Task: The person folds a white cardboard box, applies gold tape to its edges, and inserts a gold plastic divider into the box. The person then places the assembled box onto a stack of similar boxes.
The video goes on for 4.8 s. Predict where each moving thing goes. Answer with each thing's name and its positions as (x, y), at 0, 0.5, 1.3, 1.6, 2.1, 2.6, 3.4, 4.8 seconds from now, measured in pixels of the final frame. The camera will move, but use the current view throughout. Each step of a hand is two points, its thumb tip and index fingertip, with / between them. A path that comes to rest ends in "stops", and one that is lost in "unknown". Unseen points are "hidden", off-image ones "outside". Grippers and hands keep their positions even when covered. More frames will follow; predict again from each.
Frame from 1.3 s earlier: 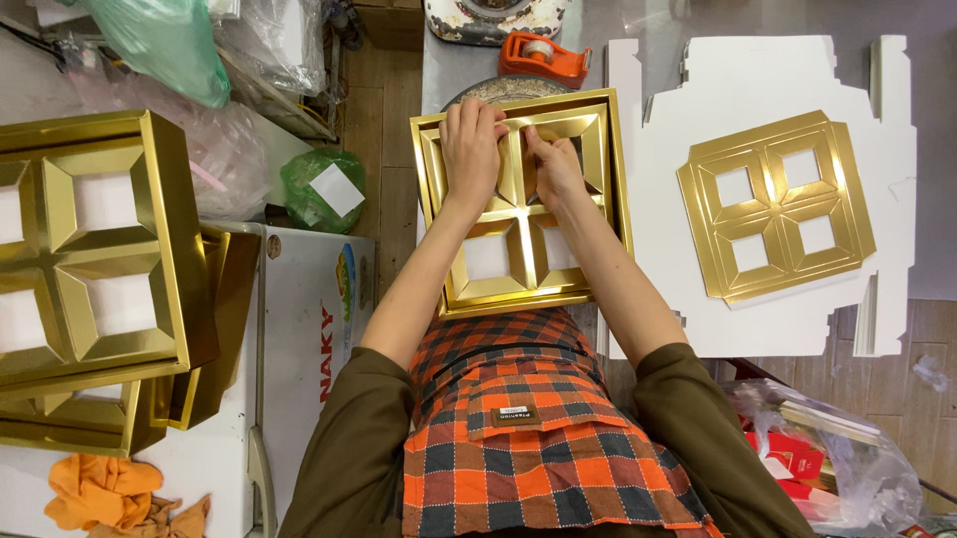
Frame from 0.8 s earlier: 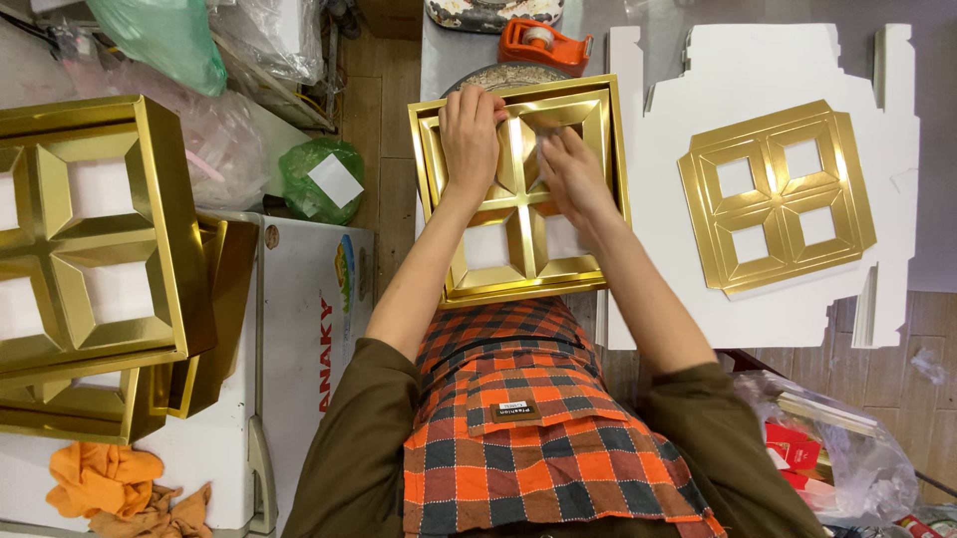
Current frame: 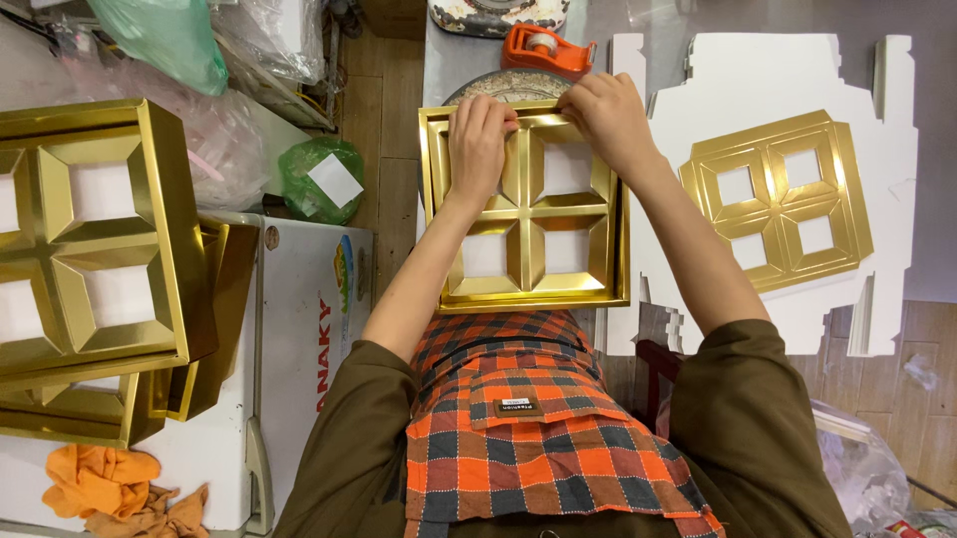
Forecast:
gold square box tray: (523, 206) (523, 206) (520, 215) (521, 207) (516, 207) (517, 207) (530, 199) (511, 145)
folded gold four-window divider: (523, 212) (523, 212) (518, 218) (518, 209) (514, 212) (515, 215) (529, 198) (512, 154)
left hand: (513, 118)/(509, 115) (514, 122)/(512, 120) (469, 145)/(459, 133) (546, 254)/(550, 195) (503, 332)/(487, 292) (503, 315)/(492, 299) (518, 285)/(503, 269) (538, 172)/(534, 158)
right hand: (563, 115)/(564, 104) (561, 123)/(565, 116) (571, 145)/(610, 89) (571, 174)/(581, 134) (534, 332)/(543, 282) (529, 314)/(537, 292) (535, 288)/(548, 274) (700, 210)/(714, 200)

